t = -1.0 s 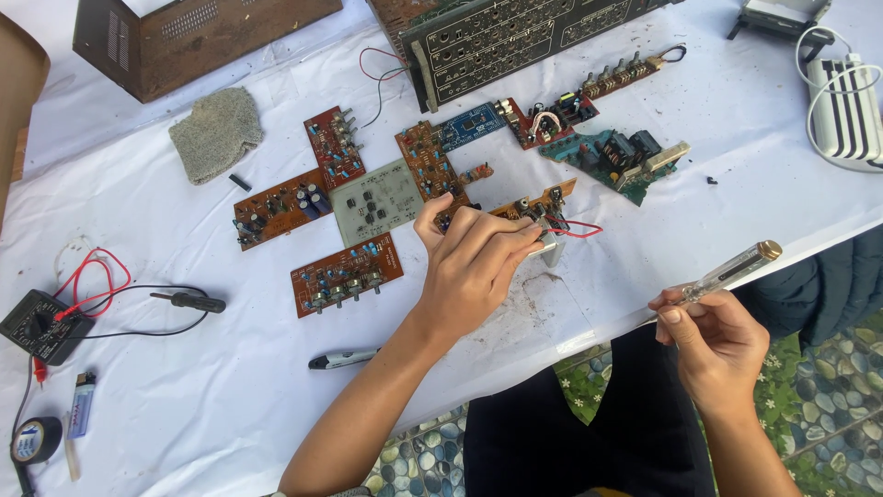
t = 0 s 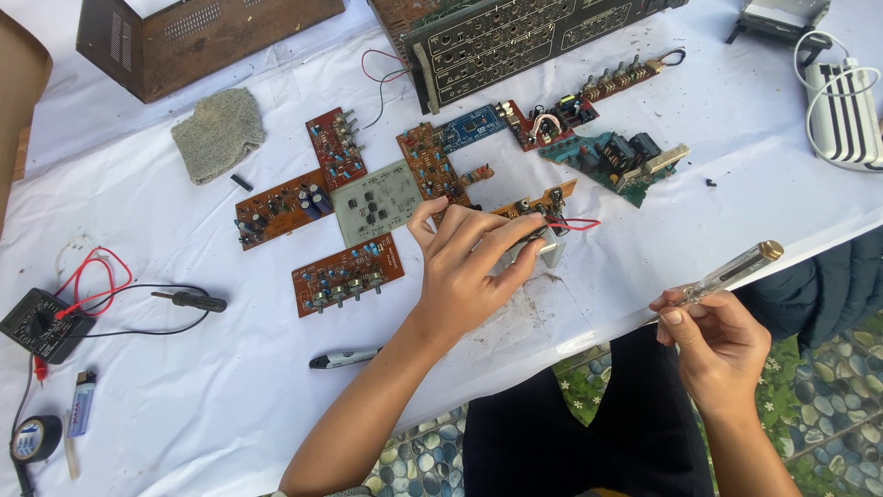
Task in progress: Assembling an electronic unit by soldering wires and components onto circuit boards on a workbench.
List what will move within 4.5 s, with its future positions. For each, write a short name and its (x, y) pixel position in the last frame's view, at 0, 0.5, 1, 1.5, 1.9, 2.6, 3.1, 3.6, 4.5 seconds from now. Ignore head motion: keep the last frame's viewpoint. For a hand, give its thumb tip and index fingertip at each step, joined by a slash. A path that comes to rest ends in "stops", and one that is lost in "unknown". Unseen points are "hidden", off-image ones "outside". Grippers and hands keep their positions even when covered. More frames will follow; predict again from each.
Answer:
clear-handled tester screwdriver with brass cap: (717, 279) (719, 279) (721, 279) (721, 279) (722, 279) (725, 280) (725, 280) (725, 278) (677, 369)
left hand: (538, 233)/(538, 223) (540, 234)/(533, 229) (534, 230)/(533, 231) (537, 231)/(532, 228) (537, 230)/(531, 229) (535, 232)/(532, 237) (536, 232)/(529, 247) (547, 236)/(537, 227) (483, 286)/(449, 193)
right hand: (670, 311)/(688, 318) (671, 312)/(687, 313) (669, 311)/(686, 321) (669, 312)/(686, 319) (670, 312)/(686, 316) (672, 311)/(685, 319) (672, 310)/(680, 311) (673, 311)/(685, 316) (633, 327)/(645, 314)

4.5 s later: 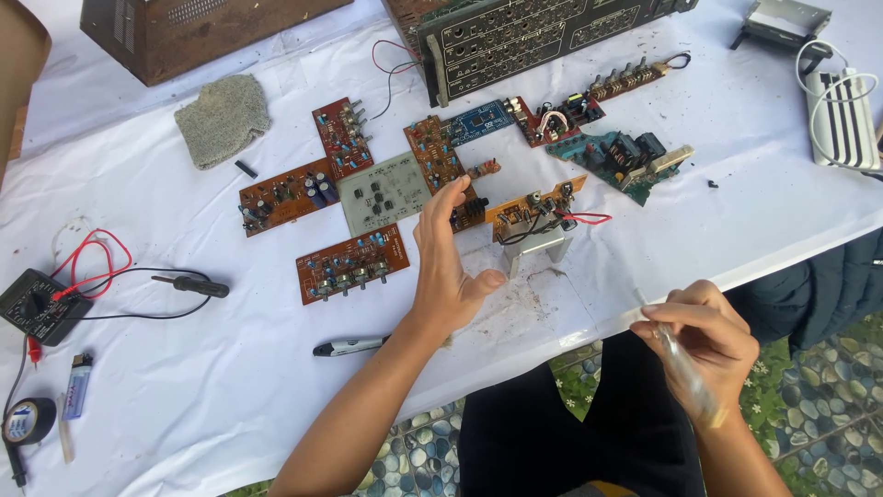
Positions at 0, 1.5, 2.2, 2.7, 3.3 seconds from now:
clear-handled tester screwdriver with brass cap: (680, 363) (767, 284) (659, 372) (766, 308) (727, 413)
left hand: (496, 275)/(462, 183) (461, 250)/(450, 184) (458, 248)/(453, 185) (455, 250)/(457, 188) (448, 250)/(457, 186)
right hand: (638, 322)/(650, 309) (679, 297)/(671, 315) (681, 305)/(678, 295) (649, 316)/(647, 314) (690, 320)/(693, 309)

